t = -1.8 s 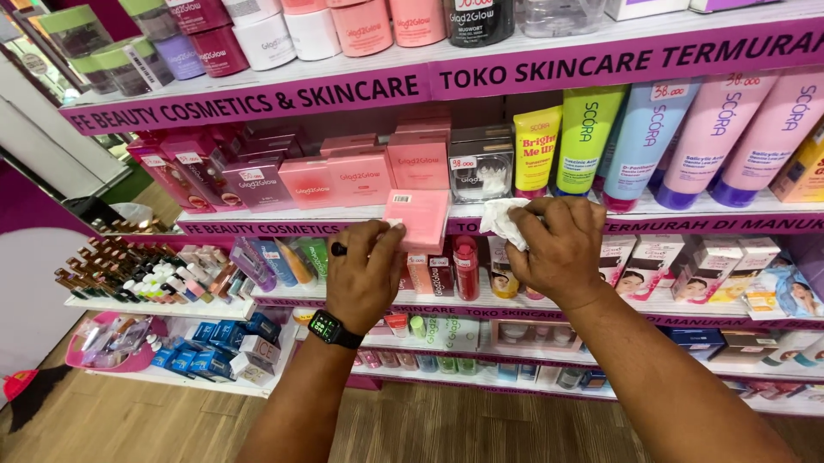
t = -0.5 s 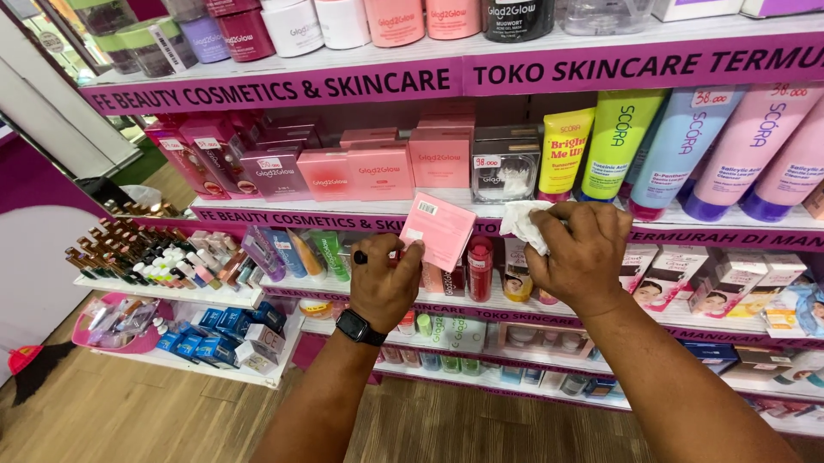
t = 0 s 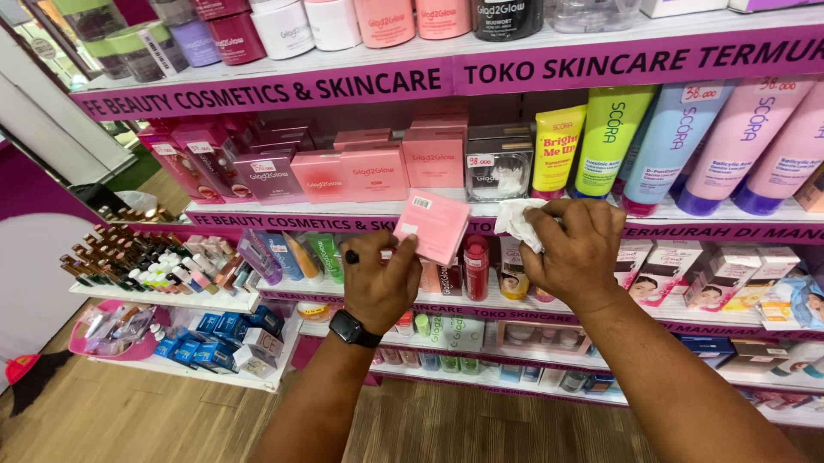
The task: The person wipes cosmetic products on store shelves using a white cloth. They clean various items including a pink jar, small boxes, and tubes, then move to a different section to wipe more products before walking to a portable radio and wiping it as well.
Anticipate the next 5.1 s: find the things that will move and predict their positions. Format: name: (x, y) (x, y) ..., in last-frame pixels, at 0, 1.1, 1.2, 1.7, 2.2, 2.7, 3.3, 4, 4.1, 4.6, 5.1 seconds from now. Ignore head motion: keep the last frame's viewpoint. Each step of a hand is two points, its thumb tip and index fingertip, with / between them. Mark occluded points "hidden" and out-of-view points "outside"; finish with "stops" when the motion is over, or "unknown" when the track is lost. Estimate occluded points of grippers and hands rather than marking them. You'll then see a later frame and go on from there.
large pink Glad2Glow box: (431, 226) (432, 174) (432, 174) (431, 176) (436, 175) stops
left hand: (406, 251)/(413, 243) (409, 196)/(416, 159) (405, 187)/(410, 158) (410, 199)/(392, 171) (410, 196)/(402, 172) (417, 191)/(410, 179) (470, 185)/(463, 163) (510, 180)/(502, 145) (512, 176)/(505, 143) (470, 183)/(460, 132) (324, 190)/(310, 154)

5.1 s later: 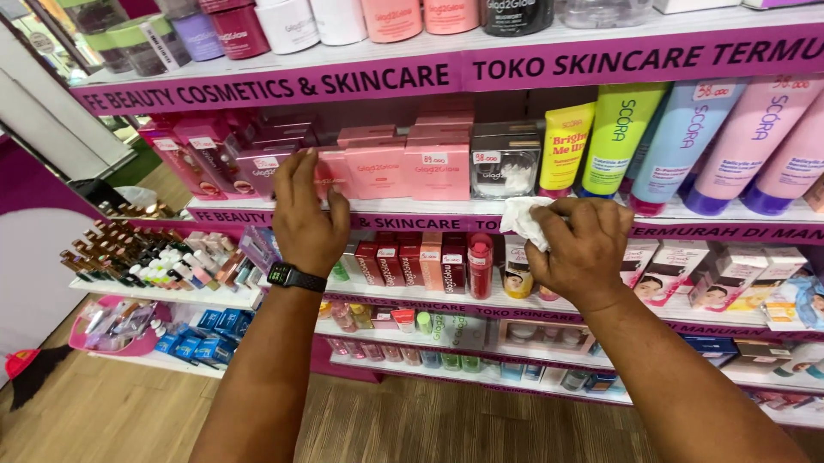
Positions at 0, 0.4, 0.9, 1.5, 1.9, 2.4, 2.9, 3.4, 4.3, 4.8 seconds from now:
crumpled white cloth: (523, 219) (525, 220) (526, 219) (487, 226) (450, 217) (456, 219) (457, 217) (457, 220) stops
mauve Glad2Glow box: (264, 172) (264, 172) (264, 172) (264, 172) (264, 172) (264, 172) (267, 173) (252, 214) (260, 222) (241, 224)
left hand: (329, 190)/(315, 153) (344, 190)/(329, 149) (348, 192)/(332, 150) (349, 197)/(331, 149) (276, 193)/(250, 154) (279, 200)/(254, 151) (277, 200)/(261, 166) (259, 235)/(254, 229) (271, 245)/(264, 243) (252, 250)/(260, 245)
right hand: (521, 233)/(539, 218) (522, 232)/(539, 219) (521, 233)/(539, 218) (495, 237)/(497, 224) (454, 229)/(458, 212) (466, 232)/(463, 213) (469, 230)/(465, 212) (466, 235)/(463, 214) (470, 237)/(467, 216) (470, 236)/(471, 216)

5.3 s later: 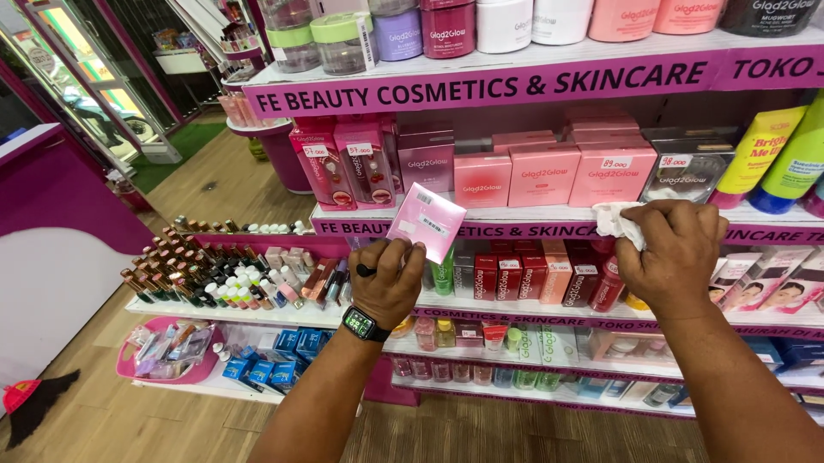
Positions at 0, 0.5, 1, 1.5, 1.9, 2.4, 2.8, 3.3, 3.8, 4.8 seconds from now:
mauve Glad2Glow box: (426, 223) (427, 220) (422, 207) (441, 171) (451, 170) (450, 163) stops
small pink Glad2Glow box: (482, 181) (482, 181) (482, 181) (482, 181) (482, 181) (492, 177) (490, 201) (482, 214) stops
left hand: (403, 250)/(420, 248) (411, 251)/(424, 243) (404, 235)/(408, 210) (416, 192)/(430, 171) (417, 187)/(433, 163) (489, 196)/(493, 149) (478, 218)/(495, 207) (477, 238)/(489, 233) (475, 237)/(487, 234) (467, 242)/(486, 241)

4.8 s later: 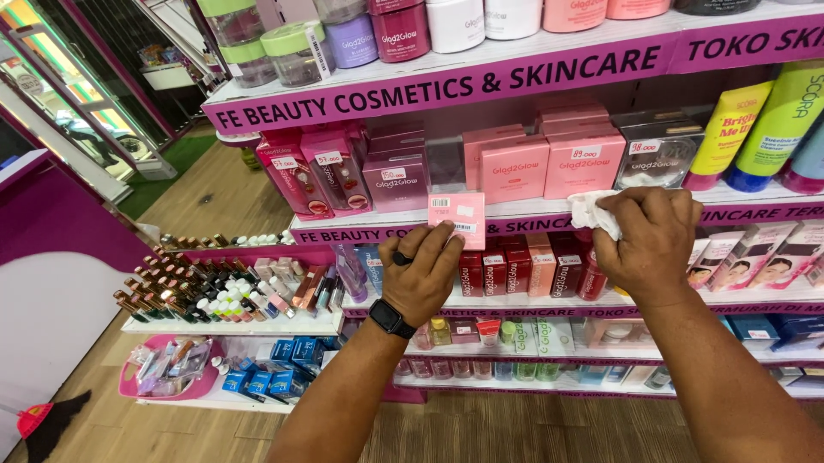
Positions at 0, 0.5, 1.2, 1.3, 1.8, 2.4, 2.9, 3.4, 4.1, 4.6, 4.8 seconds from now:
small pink Glad2Glow box: (457, 220) (457, 222) (458, 223) (458, 224) (456, 208) (464, 181) (462, 177) stops
left hand: (443, 245)/(460, 243) (446, 245)/(460, 246) (450, 247)/(460, 247) (449, 247)/(460, 247) (451, 225)/(452, 193) (445, 195)/(463, 161) (447, 194)/(461, 160) (496, 187)/(510, 142) (545, 238)/(556, 203) (540, 242)/(551, 209) (540, 244)/(550, 211)

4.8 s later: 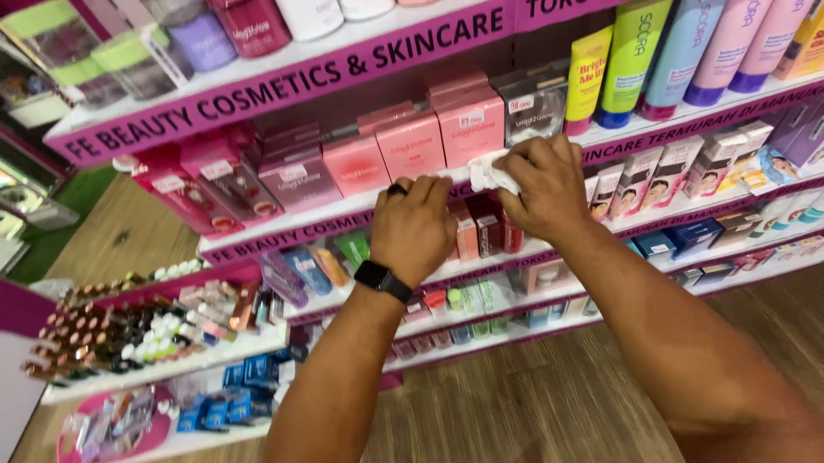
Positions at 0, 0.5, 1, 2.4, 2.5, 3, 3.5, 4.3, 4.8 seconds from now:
crumpled white cloth: (491, 174) (485, 171) (490, 162) (719, 117) (726, 109) (714, 102) (775, 30) outside outside
left hand: (446, 215)/(449, 182) (461, 212)/(449, 190) (454, 223)/(446, 183) (676, 151)/(677, 124) (679, 148)/(676, 122) (672, 127)/(669, 102) (661, 76)/(665, 37) (669, 45)/(673, 1) (641, 54)/outside
right hand: (499, 188)/(499, 168) (503, 189)/(501, 165) (527, 175)/(495, 159) (725, 142)/(715, 135) (727, 135)/(717, 126) (726, 118)/(722, 102) (807, 46)/(797, 14) outside outside

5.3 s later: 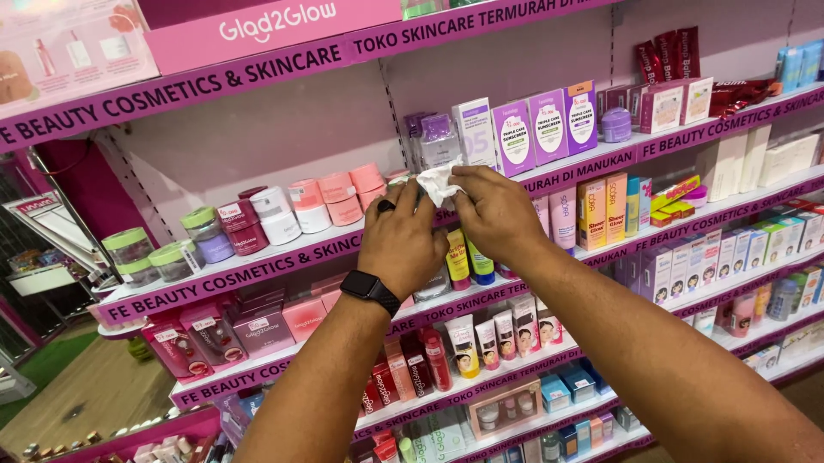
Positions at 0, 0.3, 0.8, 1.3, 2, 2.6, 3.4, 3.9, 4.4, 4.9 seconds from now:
crumpled white cloth: (439, 183) (436, 183) (440, 195) (439, 216) (436, 213) (438, 210) (423, 231) (466, 267) (530, 258) (516, 265)
left hand: (442, 234)/(430, 198) (442, 232)/(427, 197) (438, 239)/(426, 204) (420, 247)/(412, 212) (419, 252)/(412, 213) (421, 261)/(413, 215) (426, 270)/(420, 241) (471, 305)/(464, 289) (510, 293)/(503, 275) (491, 301)/(491, 289)
right hand: (460, 192)/(448, 183) (458, 191)/(446, 180) (455, 211)/(448, 197) (451, 221)/(448, 210) (459, 227)/(442, 204) (463, 221)/(449, 207) (440, 249)/(425, 233) (486, 280)/(470, 269) (536, 270)/(533, 260) (528, 277)/(523, 268)

